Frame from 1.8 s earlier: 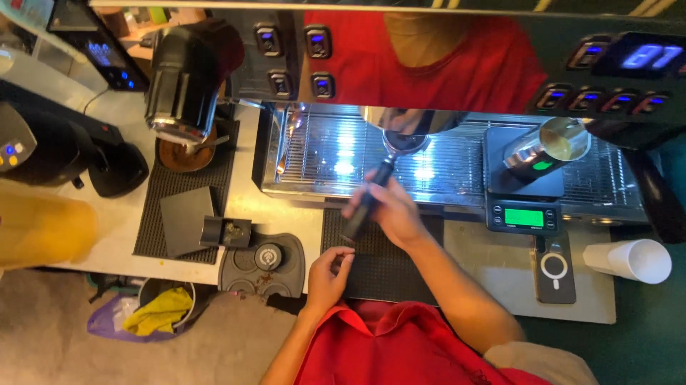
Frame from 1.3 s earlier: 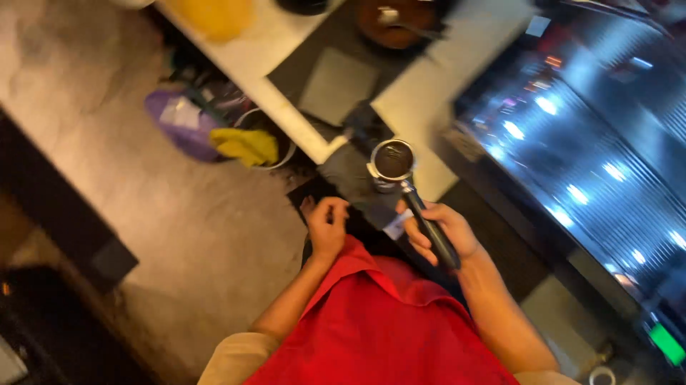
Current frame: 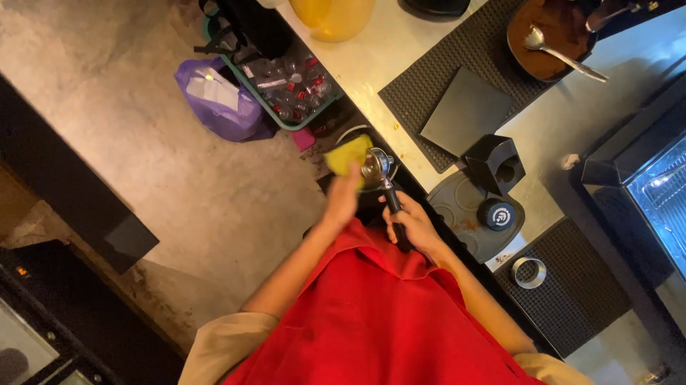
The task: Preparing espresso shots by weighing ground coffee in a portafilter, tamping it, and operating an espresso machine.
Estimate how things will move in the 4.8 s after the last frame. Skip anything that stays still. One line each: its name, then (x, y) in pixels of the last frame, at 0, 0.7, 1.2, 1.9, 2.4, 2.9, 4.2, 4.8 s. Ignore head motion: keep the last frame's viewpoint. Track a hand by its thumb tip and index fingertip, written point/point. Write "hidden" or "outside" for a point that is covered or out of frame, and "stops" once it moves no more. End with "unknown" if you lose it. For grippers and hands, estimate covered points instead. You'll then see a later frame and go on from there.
portafilter with black handle: (389, 194) (406, 196) (404, 193) (380, 187) (410, 231) (550, 314) (548, 214) (529, 193)
yellow cloth: (347, 155) (369, 160) (376, 185) (318, 168) (342, 164) stops
metal dosing ring: (527, 273) (527, 273) (527, 273) (527, 273) (527, 273) hidden (545, 187) (531, 166)
black portafilter stand: (494, 164) (494, 164) (494, 164) (494, 164) (494, 164) (494, 164) (510, 114) (517, 125)
left hand: (357, 162)/(362, 176) (359, 195)/(373, 186) (372, 202)/(367, 198) (288, 155)/(296, 164) (426, 225)/(430, 199) (515, 279)/(559, 271) (462, 140)/(493, 94) (451, 157)/(509, 118)
right hand: (390, 216)/(380, 197) (414, 215)/(400, 206) (408, 211)/(398, 204) (384, 205)/(387, 180) (403, 240)/(397, 231) (552, 330)/(553, 319) (544, 222)/(542, 218) (528, 203)/(524, 201)

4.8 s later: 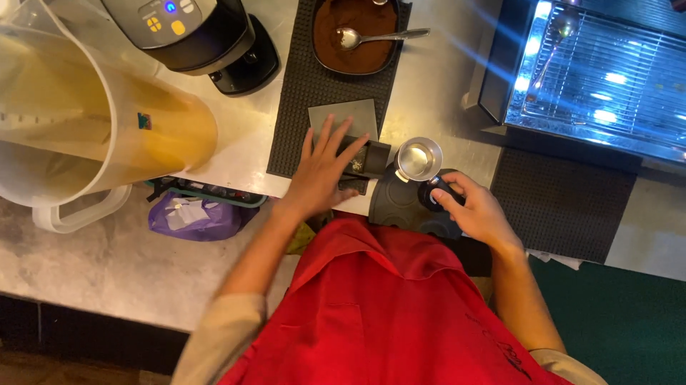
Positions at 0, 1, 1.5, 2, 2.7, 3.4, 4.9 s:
portafilter with black handle: (435, 181) (365, 129) (377, 125) stops
metal dosing ring: (419, 158) (336, 130) stops
black portafilter stand: (364, 158) (345, 133) (320, 136) stops
metal spoon: (382, 36) (382, 36) (382, 36) (378, 35) (392, 26) (415, 16) (415, 22)
left hand: (355, 192)/(370, 136) (334, 157)/(321, 109) (315, 157)/(282, 120) (297, 156)/(297, 142) (300, 159)/(305, 150) stops
right hand: (437, 193)/(437, 188) (371, 126)/(379, 128) (377, 196)/(375, 170) (409, 19)/(406, 21) (410, 20)/(398, 15) (440, 0)/(421, 4) (439, 7)/(429, 4)

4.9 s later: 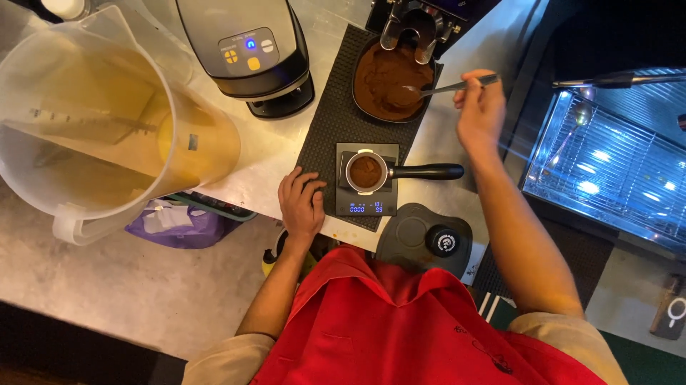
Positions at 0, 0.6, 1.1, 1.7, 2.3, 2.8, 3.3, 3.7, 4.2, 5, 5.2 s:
portafilter with black handle: (401, 171) (401, 171) (401, 171) (401, 171) (401, 171) (401, 171) (401, 171) (401, 171) (401, 171) (451, 292) (420, 302)
metal dosing ring: (366, 171) (366, 171) (366, 171) (366, 171) (366, 171) (366, 171) (366, 171) (366, 171) (366, 171) (453, 269) (447, 282)
metal spoon: (448, 88) (412, 177) (439, 100) (444, 90) (454, 151) (439, 107) (423, 94) (432, 151) (407, 105) stops
left hand: (318, 191)/(324, 184) (318, 191)/(323, 187) (318, 192)/(324, 186) (317, 191)/(323, 185) (318, 190)/(322, 188) (316, 191)/(322, 186) (316, 191)/(322, 186) (319, 189)/(322, 189) (317, 188)/(322, 187) (378, 225)/(381, 219) (447, 277)/(459, 267)
right hand: (472, 80)/(465, 76) (430, 207)/(422, 200) (470, 95)/(459, 92) (471, 84)/(461, 80) (495, 160)/(478, 165) (474, 105)/(464, 100) (449, 85)/(442, 83) (459, 146)/(450, 151) (448, 100)/(493, 73) (450, 311)/(441, 326) (416, 319)/(407, 328)

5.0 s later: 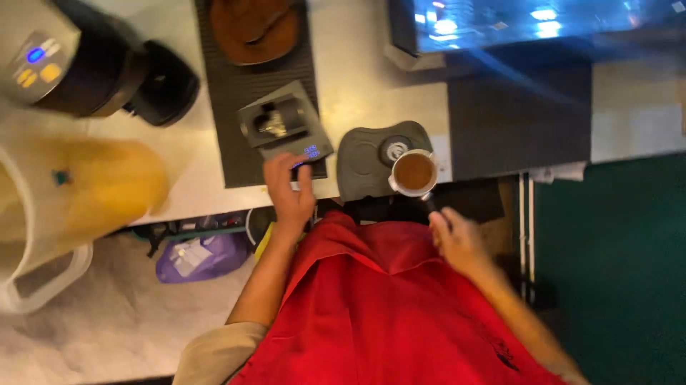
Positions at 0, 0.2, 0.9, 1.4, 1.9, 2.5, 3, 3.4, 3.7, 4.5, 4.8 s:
portafilter with black handle: (426, 196) (414, 221) (413, 218) (416, 218) (417, 219) (420, 218) (418, 216) (421, 214) (432, 225) (446, 168) (514, 144)
metal dosing ring: (414, 172) (389, 186) (469, 161) (461, 157) stops
round black coffee distributor: (396, 150) (396, 150) (396, 150) (403, 160) (419, 199) (425, 198) (416, 193) (404, 163) (392, 161) stops
left hand: (305, 166)/(306, 158) (397, 183)/(404, 167) (467, 179)/(484, 138) (405, 187)/(408, 135) (412, 220)/(421, 182) (423, 222)/(427, 222) (411, 217)/(425, 207) (413, 192)/(421, 161) (460, 209)/(452, 177) (458, 174)/(464, 182) (514, 153)/(516, 158)
right hand: (432, 214)/(432, 234) (415, 238)/(415, 250) (415, 229)/(411, 243) (418, 230)/(414, 245) (418, 229)/(414, 245) (421, 229)/(418, 246) (422, 228)/(420, 243) (426, 226)/(423, 240) (436, 232)/(437, 249) (452, 190)/(431, 198) (576, 157)/(560, 157)

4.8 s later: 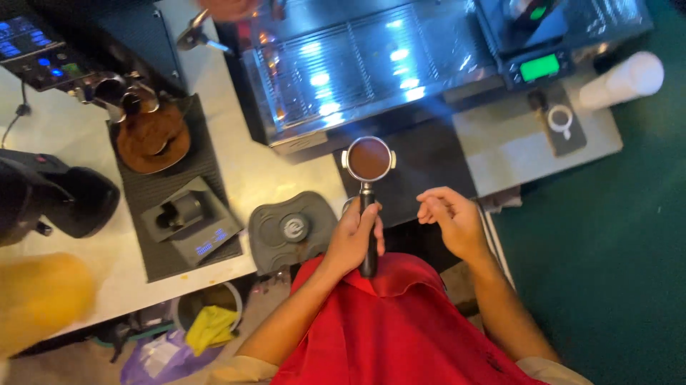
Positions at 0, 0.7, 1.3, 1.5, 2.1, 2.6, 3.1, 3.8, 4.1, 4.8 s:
portafilter with black handle: (367, 199) (469, 150) (460, 143) (462, 141) (479, 151) (478, 156) (477, 154) (473, 152) (395, 176) (152, 221)
left hand: (372, 205)/(380, 208) (518, 140)/(514, 142) (510, 141)/(508, 142) (519, 143)/(513, 138) (544, 145)/(529, 143) (547, 152)/(531, 150) (544, 151)/(529, 147) (505, 142)/(514, 147) (414, 185)/(424, 174) (159, 263)/(142, 255)
right hand: (428, 199)/(419, 200) outside/(666, 58) outside outside outside outside outside outside (431, 187)/(410, 195) (129, 240)/(141, 253)

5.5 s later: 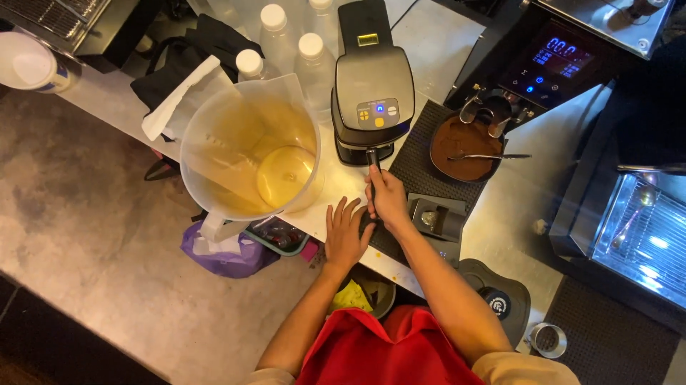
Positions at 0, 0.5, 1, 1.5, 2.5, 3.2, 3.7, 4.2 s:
portafilter with black handle: (373, 160) (374, 161) (432, 287) outside outside outside stops
left hand: (374, 224)/(365, 208) (372, 222)/(365, 207) (461, 300)/(461, 275) outside outside outside outside outside
right hand: (372, 166)/(365, 184) (372, 165)/(365, 183) (442, 303)/(432, 308) outside outside outside outside outside

